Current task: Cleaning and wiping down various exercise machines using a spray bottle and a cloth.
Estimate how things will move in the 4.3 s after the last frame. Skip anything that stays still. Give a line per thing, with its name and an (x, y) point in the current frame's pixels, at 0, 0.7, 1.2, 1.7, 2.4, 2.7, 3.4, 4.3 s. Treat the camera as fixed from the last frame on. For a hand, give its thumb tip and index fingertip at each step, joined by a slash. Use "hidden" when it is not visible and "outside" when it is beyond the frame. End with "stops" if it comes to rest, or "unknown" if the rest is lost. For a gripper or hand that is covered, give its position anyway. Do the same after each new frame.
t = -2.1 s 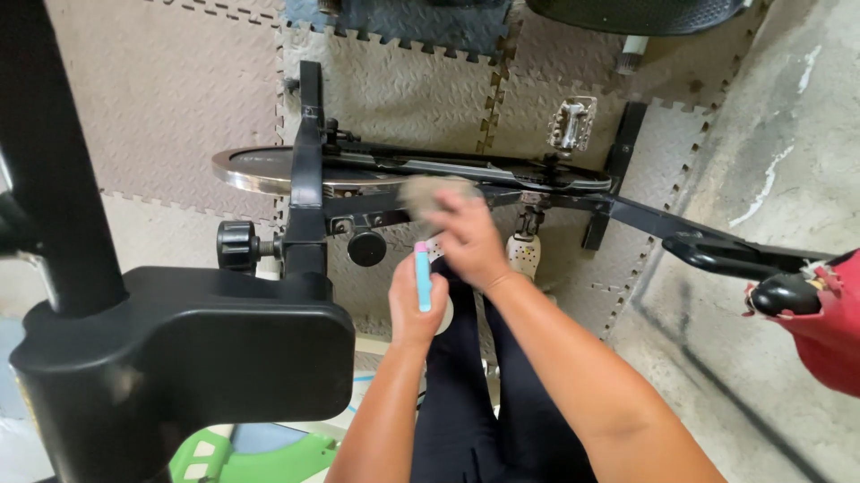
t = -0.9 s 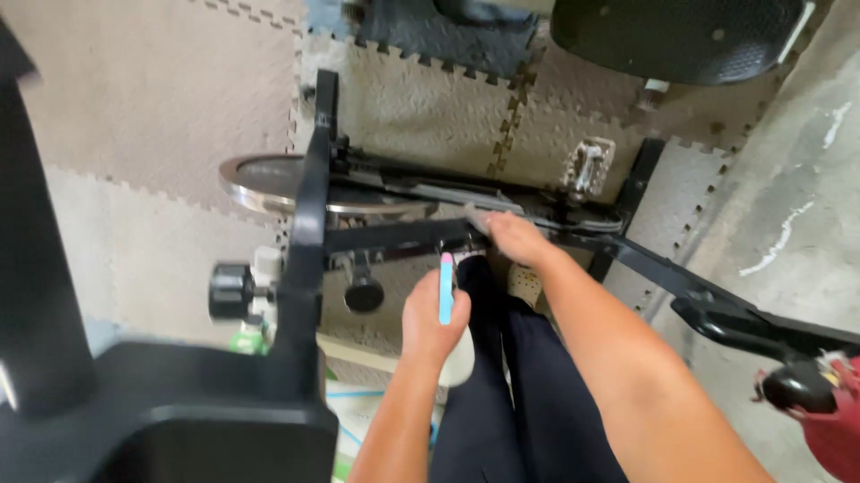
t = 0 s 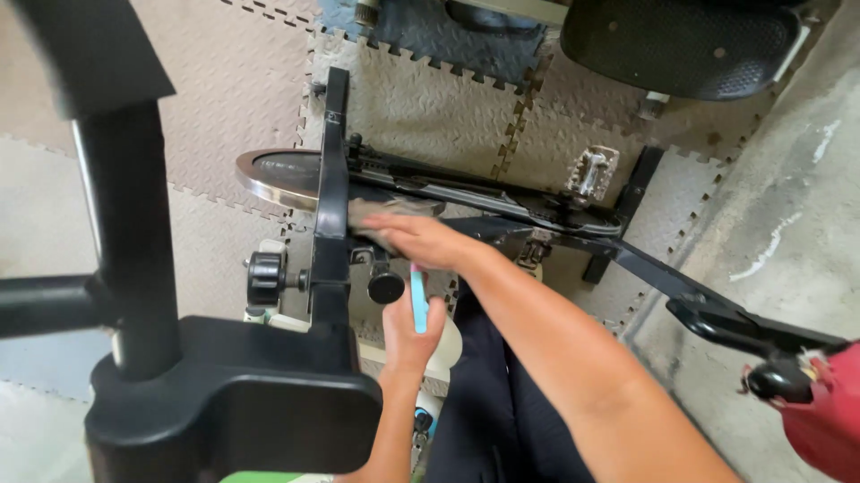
spray bottle with turquoise trigger head: (425, 317) (406, 341) (437, 380) (439, 398) (429, 393) (447, 381) (467, 361) (357, 418)
gray-brown cleaning cloth: (383, 220) (448, 227) (487, 270) (436, 239) (480, 224) (448, 217) (535, 236) (299, 252)
left hand: (431, 296)/(427, 280) (398, 323)/(404, 323) (438, 369)/(425, 348) (440, 391)/(423, 369) (434, 387)/(415, 365) (454, 374)/(435, 356) (478, 352)/(460, 333) (361, 407)/(335, 390)
right hand: (388, 237)/(369, 225) (457, 251)/(447, 231) (497, 270)/(504, 262) (458, 276)/(431, 258) (488, 255)/(466, 233) (463, 252)/(444, 230) (541, 267)/(537, 249) (340, 279)/(310, 262)

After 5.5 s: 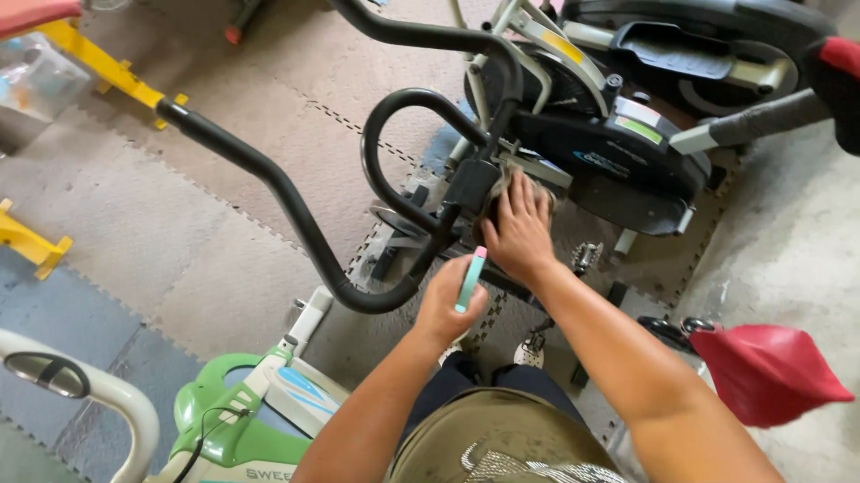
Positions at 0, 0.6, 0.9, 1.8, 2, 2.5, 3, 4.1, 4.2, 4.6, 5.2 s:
spray bottle with turquoise trigger head: (465, 291) (465, 297) (476, 298) (487, 287) (484, 291) (490, 295) (499, 298) (506, 295) (505, 296) (491, 299) (487, 294)
gray-brown cleaning cloth: (517, 190) (507, 178) (511, 171) (519, 197) (510, 198) (508, 194) (520, 205) (534, 159) (491, 190) (452, 210) (465, 184)
left hand: (478, 288)/(476, 258) (480, 293)/(472, 260) (490, 292)/(480, 257) (505, 261)/(485, 260) (498, 268)/(480, 263) (502, 273)/(484, 265) (509, 279)/(494, 274) (511, 271)/(496, 268) (512, 274)/(494, 268) (497, 274)/(482, 271) (494, 273)/(479, 267)
right hand: (484, 223)/(504, 186) (492, 201)/(509, 171) (522, 170)/(519, 182) (504, 241)/(496, 207) (519, 239)/(495, 216) (516, 230)/(493, 209) (535, 254)/(509, 238) (554, 189)/(523, 177) (511, 216)/(481, 192) (433, 191)/(438, 188) (443, 207)/(436, 199)

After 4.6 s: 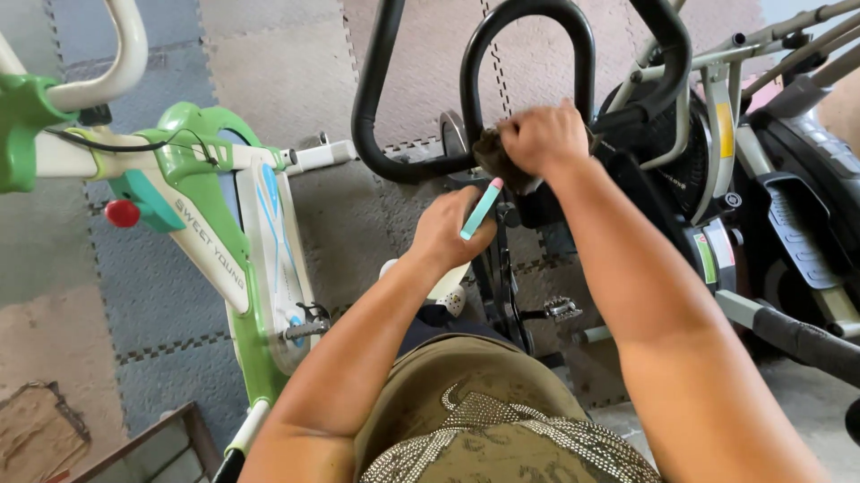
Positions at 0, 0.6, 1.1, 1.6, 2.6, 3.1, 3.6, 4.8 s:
spray bottle with turquoise trigger head: (464, 239) (465, 233) (480, 231) (505, 206) (492, 210) (491, 212) (489, 217) (457, 203)
gray-brown cleaning cloth: (504, 150) (535, 135) (524, 136) (553, 185) (535, 126) (557, 179) (564, 176) (533, 129)
left hand: (487, 225)/(478, 212) (485, 221)/(479, 207) (505, 216)/(497, 200) (531, 194)/(530, 138) (517, 197)/(524, 146) (514, 197)/(529, 146) (511, 203)/(526, 144) (484, 182)/(480, 168)
right hand: (505, 118)/(511, 123) (500, 136)/(501, 125) (508, 157)/(519, 128) (567, 210)/(561, 187) (534, 137)/(537, 127) (526, 216)/(530, 184) (529, 212)/(536, 181) (537, 136)/(536, 132)

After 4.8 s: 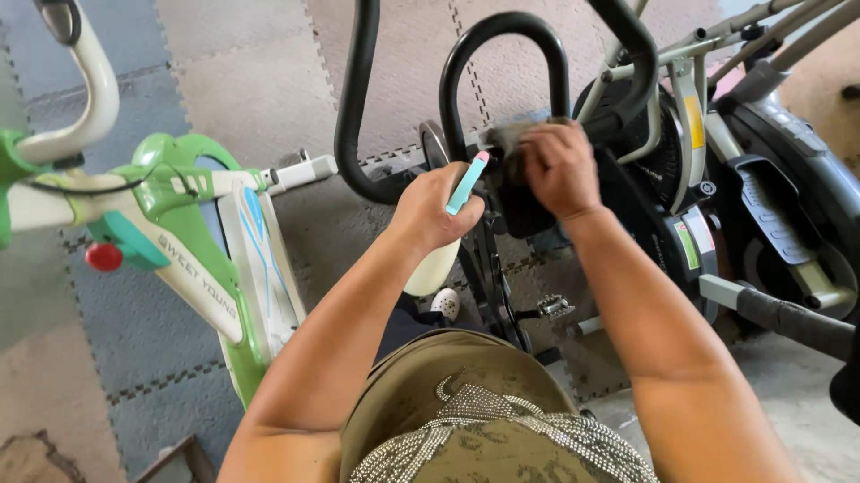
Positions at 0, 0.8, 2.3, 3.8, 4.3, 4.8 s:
spray bottle with turquoise trigger head: (449, 223) (427, 186) (514, 194) (507, 191) (490, 181) (498, 159)
gray-brown cleaning cloth: (517, 145) (531, 124) (589, 111) (555, 51) (526, 35) (554, 102)
left hand: (474, 201)/(468, 186) (468, 167)/(470, 153) (549, 174)/(534, 160) (540, 169)/(525, 160) (521, 147)/(514, 134) (538, 126)/(516, 123)
right hand: (522, 152)/(521, 147) (504, 143)/(504, 143) (573, 150)/(573, 129) (565, 44)/(553, 53) (547, 12)/(548, 21) (556, 117)/(577, 87)

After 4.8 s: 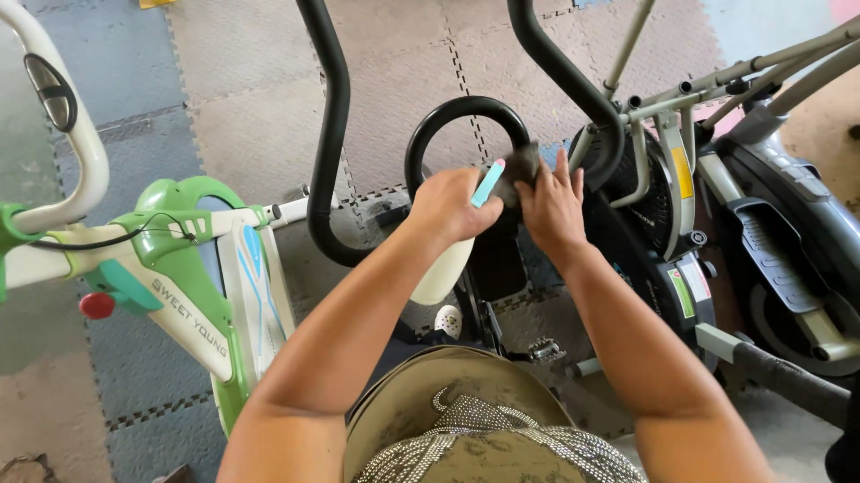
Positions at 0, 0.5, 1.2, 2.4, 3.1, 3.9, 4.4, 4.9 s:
spray bottle with turquoise trigger head: (460, 231) (480, 220) (427, 240) (363, 250) (359, 265) (323, 295) (291, 311) (285, 303)
gray-brown cleaning cloth: (521, 169) (554, 161) (479, 103) (448, 107) (431, 178) (406, 214) (438, 133) (434, 206)
left hand: (496, 202)/(478, 197) (513, 188)/(501, 180) (461, 209)/(451, 204) (392, 217)/(387, 211) (380, 230)/(376, 214) (349, 266)/(346, 251) (320, 291)/(324, 277) (311, 288)/(319, 276)
right hand: (524, 183)/(543, 155) (580, 148)/(551, 145) (474, 118)/(493, 81) (465, 74)/(468, 95) (405, 220)/(389, 193) (402, 240)/(427, 199) (433, 124)/(449, 121) (441, 231)/(462, 196)

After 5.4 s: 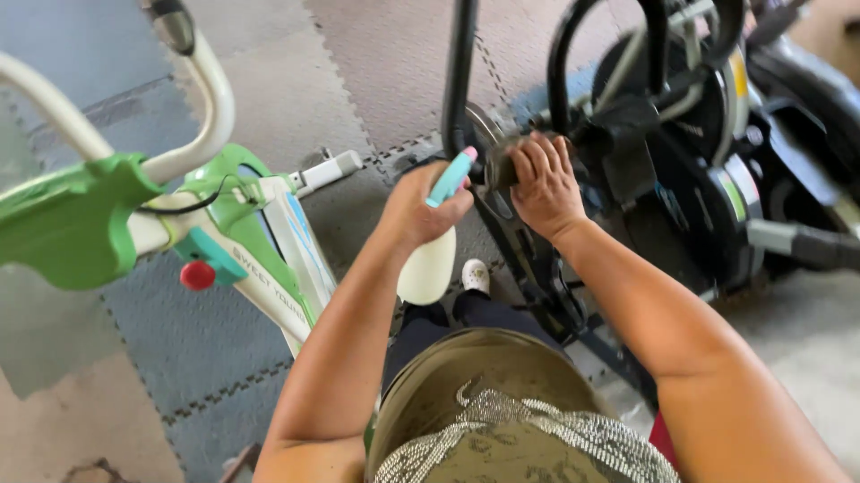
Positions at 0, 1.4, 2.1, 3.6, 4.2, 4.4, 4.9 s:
spray bottle with turquoise trigger head: (435, 225) (460, 261) (469, 248) (391, 72) (406, 38) (412, 1) outside
gray-brown cleaning cloth: (511, 158) (457, 146) (457, 148) outside (462, 54) (467, 2) outside
left hand: (465, 196)/(459, 187) (475, 222)/(453, 191) (486, 208)/(470, 195) (410, 50)/(407, 33) (418, 17)/outside outside outside
right hand: (515, 184)/(512, 145) (447, 171)/(470, 149) (447, 185)/(471, 159) outside (444, 86)/(501, 30) (449, 33)/outside outside

